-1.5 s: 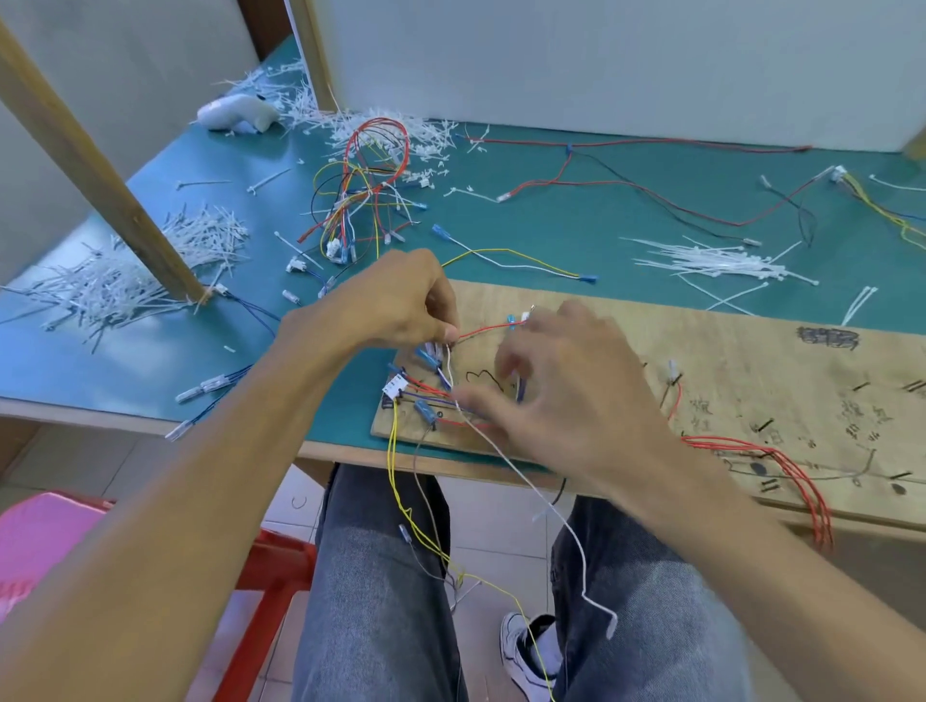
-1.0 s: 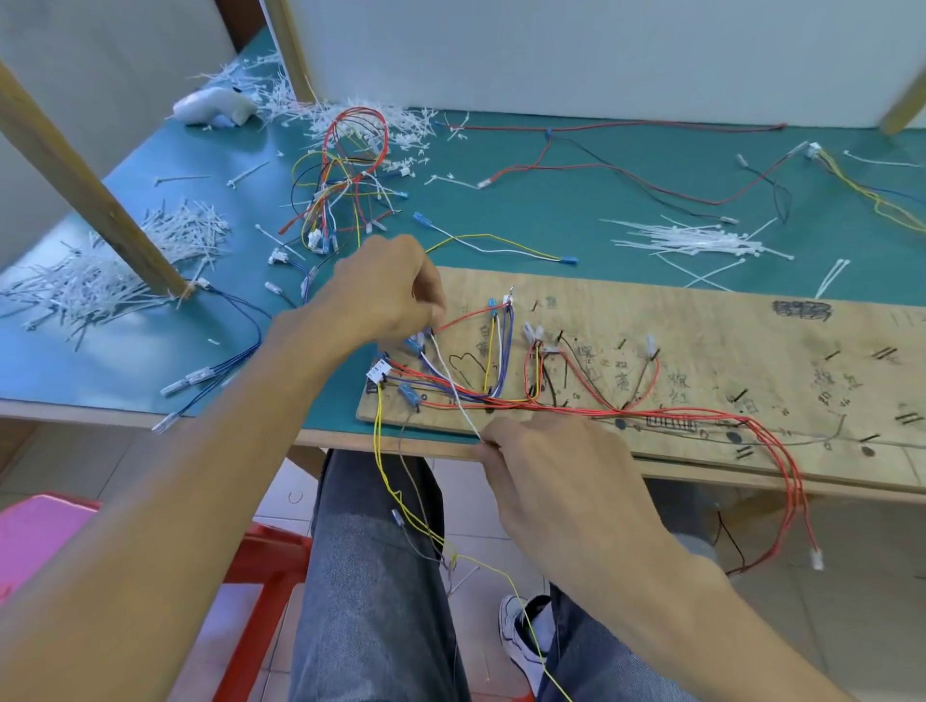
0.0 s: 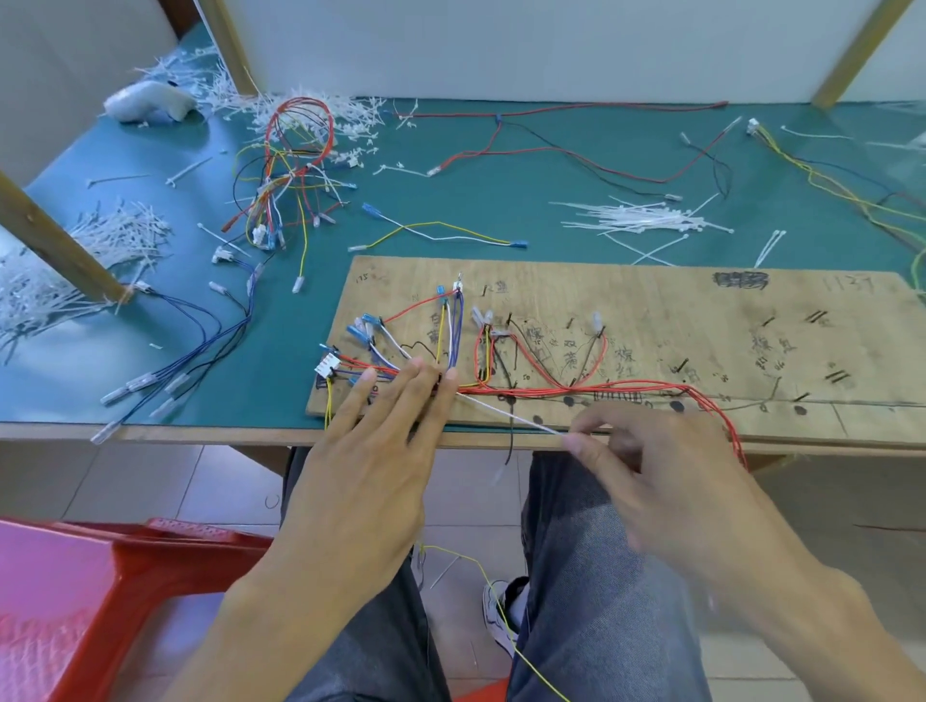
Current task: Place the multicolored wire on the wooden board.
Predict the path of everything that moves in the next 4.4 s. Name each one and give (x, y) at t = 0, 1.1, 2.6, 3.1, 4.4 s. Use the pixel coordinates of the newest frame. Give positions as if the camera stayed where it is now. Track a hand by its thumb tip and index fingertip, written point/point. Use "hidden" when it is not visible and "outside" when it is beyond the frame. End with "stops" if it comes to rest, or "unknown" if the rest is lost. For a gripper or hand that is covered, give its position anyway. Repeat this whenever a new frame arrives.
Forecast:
white wire: (506, 414) (555, 393) (537, 393) stops
long yellow wire: (470, 562) (470, 562) (470, 562) (470, 562) (365, 513)
left hand: (401, 469)/(447, 362) (432, 452)/(442, 376) (437, 450)/(448, 375) (387, 438)/(387, 379) (284, 457)/(303, 479)
right hand: (566, 438)/(577, 455) (680, 382)/(681, 378) (730, 419)/(724, 423) (719, 412)/(742, 374) (399, 502)/(394, 526)

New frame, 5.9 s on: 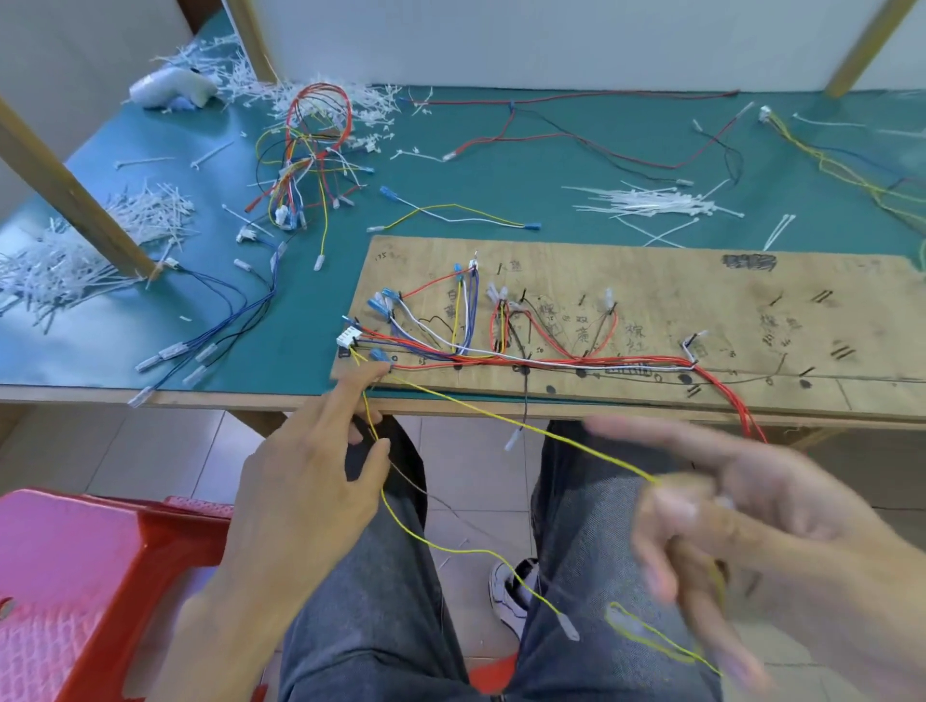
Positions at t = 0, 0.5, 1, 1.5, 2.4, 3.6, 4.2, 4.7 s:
long yellow wire: (579, 446) (613, 418) (696, 374) (643, 347) (580, 338) (579, 351) (580, 371) (583, 338)
left hand: (387, 447)/(387, 362) (386, 444)/(374, 371) (559, 402)/(563, 347) (590, 435)/(576, 358) (582, 412)/(584, 359) (558, 276)/(562, 271) (574, 329)/(578, 334) (572, 337)/(587, 342)
right hand: (653, 508)/(581, 429) (737, 421)/(669, 393) (716, 375)/(691, 375) (655, 317)/(658, 324) (594, 284)/(599, 298) (584, 275)/(595, 279) (599, 330)/(599, 331) (588, 396)/(595, 397)

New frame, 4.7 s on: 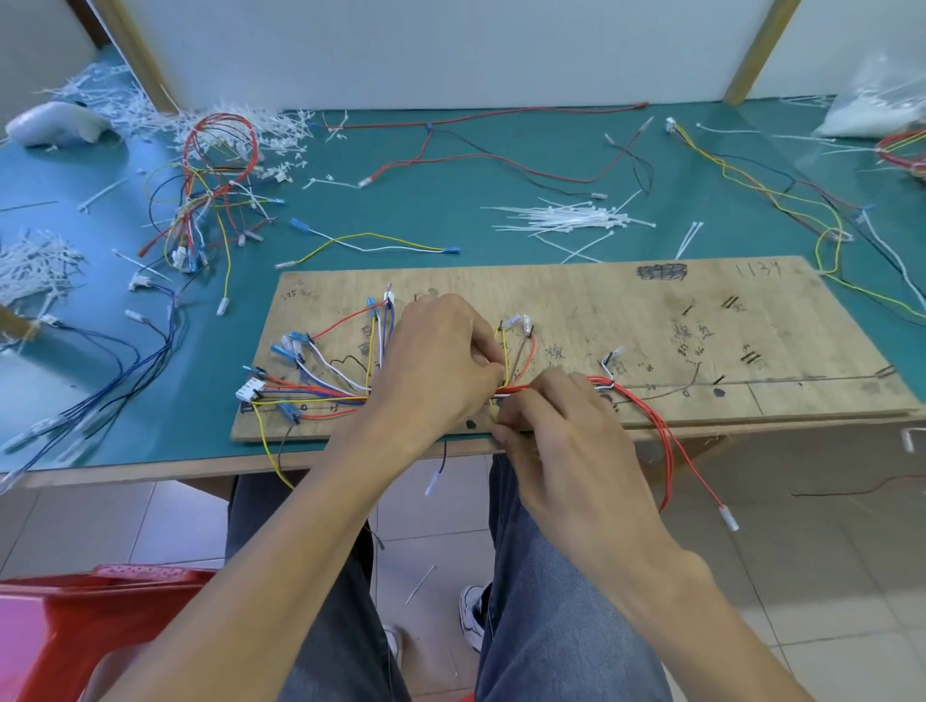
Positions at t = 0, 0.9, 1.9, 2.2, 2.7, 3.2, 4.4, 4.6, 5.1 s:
long yellow wire: (503, 365) (536, 413) (557, 389) (561, 387) (529, 388) stops
short yellow wire: (271, 456) (271, 456) (271, 456) (271, 456) (271, 456) (271, 456) (254, 470) (258, 471) (321, 451)
left hand: (490, 366)/(503, 371) (469, 462)/(488, 396) (501, 466)/(504, 400) (509, 463)/(506, 397) (499, 469)/(498, 395) (487, 493)/(499, 400) (286, 470)/(258, 464) (299, 473)/(265, 469) (320, 442)/(310, 430)
right hand: (509, 428)/(515, 429) (577, 426)/(567, 435) (659, 474)/(648, 458) (648, 510)/(680, 522) (663, 437)/(722, 464) (606, 409)/(607, 391) (378, 402)/(379, 378) (367, 395)/(365, 378) (368, 400)/(375, 398)

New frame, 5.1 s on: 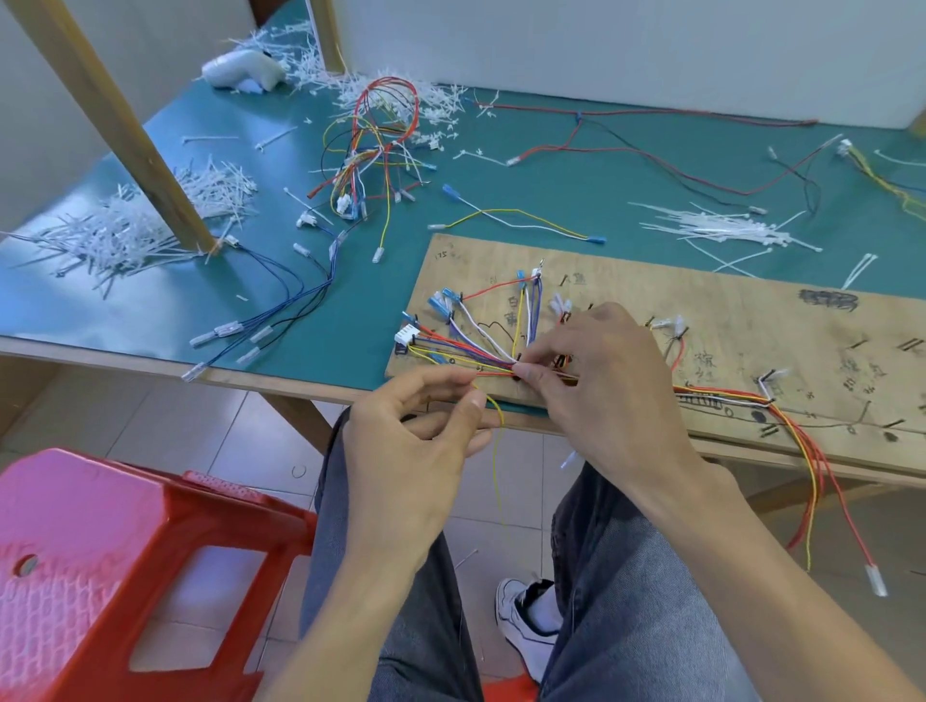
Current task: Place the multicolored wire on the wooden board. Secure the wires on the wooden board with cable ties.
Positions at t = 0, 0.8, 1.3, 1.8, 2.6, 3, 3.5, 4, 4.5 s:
short yellow wire: (492, 402) (529, 380) (544, 402) stops
white cable tie: (744, 259) (744, 259) (735, 260) (726, 261) (689, 210) (529, 353) (521, 363) (533, 368) (538, 297)
left hand: (475, 395)/(473, 381) (484, 411)/(531, 356) (479, 462)/(527, 377) (470, 465)/(525, 380) (494, 429)/(529, 377) (521, 395)/(511, 390) (510, 388)/(511, 391) (525, 396)/(515, 388) (515, 433)/(514, 387)
right hand: (518, 367)/(525, 367) (546, 404)/(537, 373) (706, 266)/(704, 276) (728, 271)/(740, 261) (696, 211)/(700, 202) (521, 356)/(514, 336) (538, 330)/(543, 332) (560, 319)/(544, 323) (547, 262)/(541, 270)

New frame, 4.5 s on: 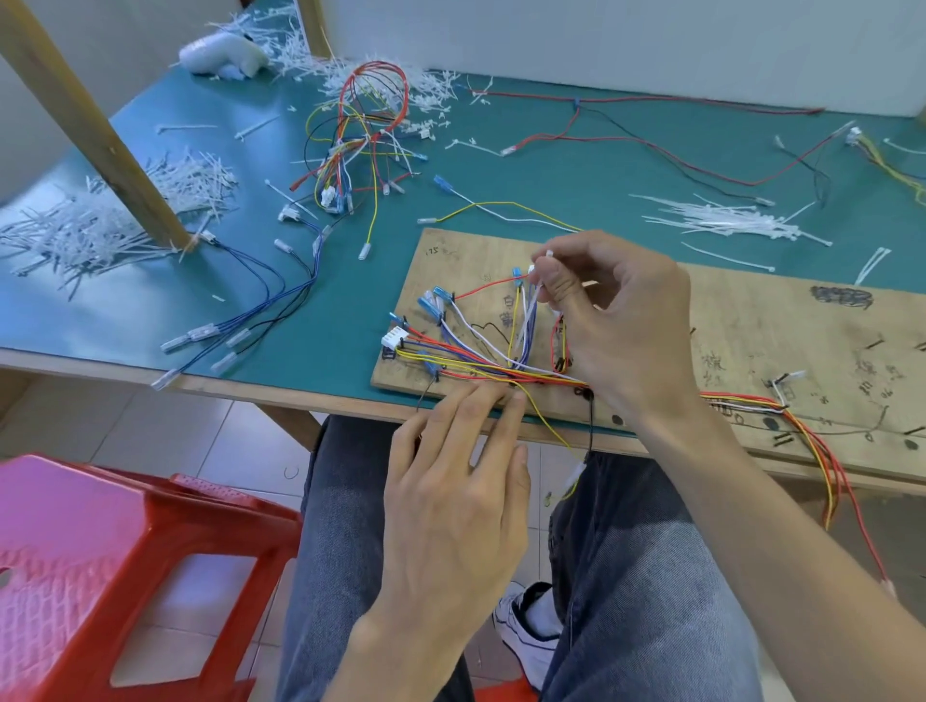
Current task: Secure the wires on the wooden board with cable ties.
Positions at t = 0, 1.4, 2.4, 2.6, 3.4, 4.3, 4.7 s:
white cable tie: (535, 297) (524, 308) (521, 321) (527, 317) (524, 316) (523, 333) (522, 337)
left hand: (511, 443)/(509, 394) (510, 447)/(512, 379) (501, 427)/(509, 376) (503, 426)/(512, 373) (488, 396)/(499, 381) (513, 348)/(460, 337) (509, 349)/(457, 342)
right hand: (545, 259)/(538, 267) (504, 326)/(511, 306) (510, 323)/(514, 337) (513, 324)/(510, 311) (509, 323)/(508, 309) (509, 346)/(511, 331) (509, 347)/(508, 332)

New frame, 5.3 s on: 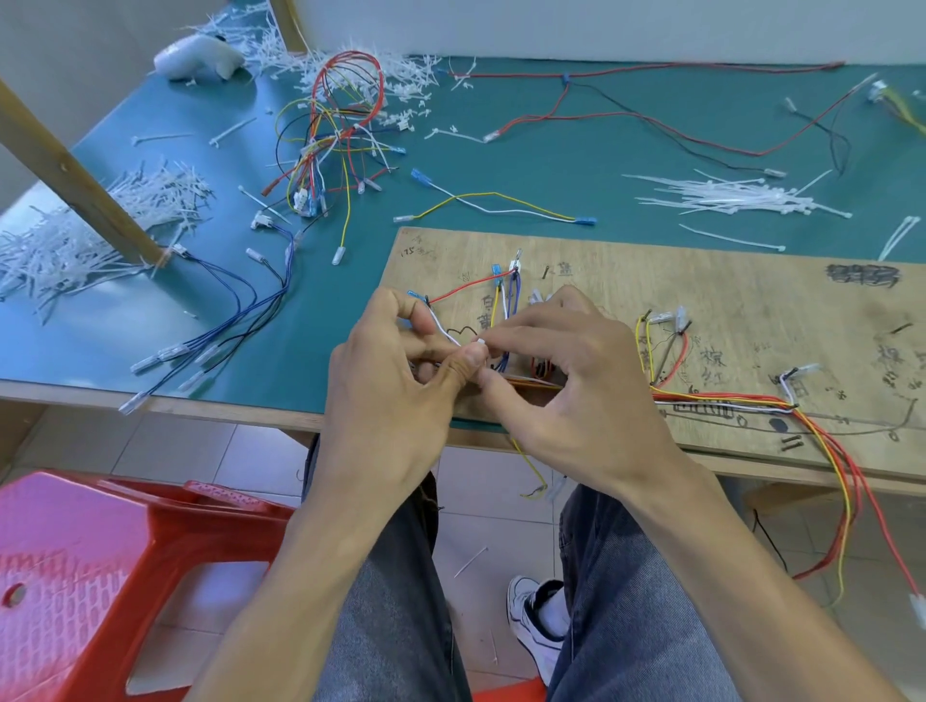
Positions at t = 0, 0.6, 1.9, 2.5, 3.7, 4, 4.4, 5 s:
white cable tie: (479, 347) (485, 346) (488, 355) (484, 347) (486, 345) (501, 337) (524, 324) hidden
white cable tie: (731, 240) (731, 240) (731, 240) (731, 240) (731, 240) (722, 240) (711, 239) (715, 247)
left hand: (482, 340)/(430, 338) (487, 340)/(468, 338) (491, 327)/(489, 335) (477, 305)/(493, 314) (483, 294)/(494, 298) (528, 306)/(542, 287) (547, 330)/(564, 319) (540, 301)/(571, 298)
right hand: (485, 362)/(479, 356) (480, 360)/(480, 357) (482, 351)/(481, 345) (476, 377)/(487, 373) (473, 370)/(481, 346) (717, 213)/(713, 207) (719, 245)/(738, 239) (734, 232)/(738, 242)

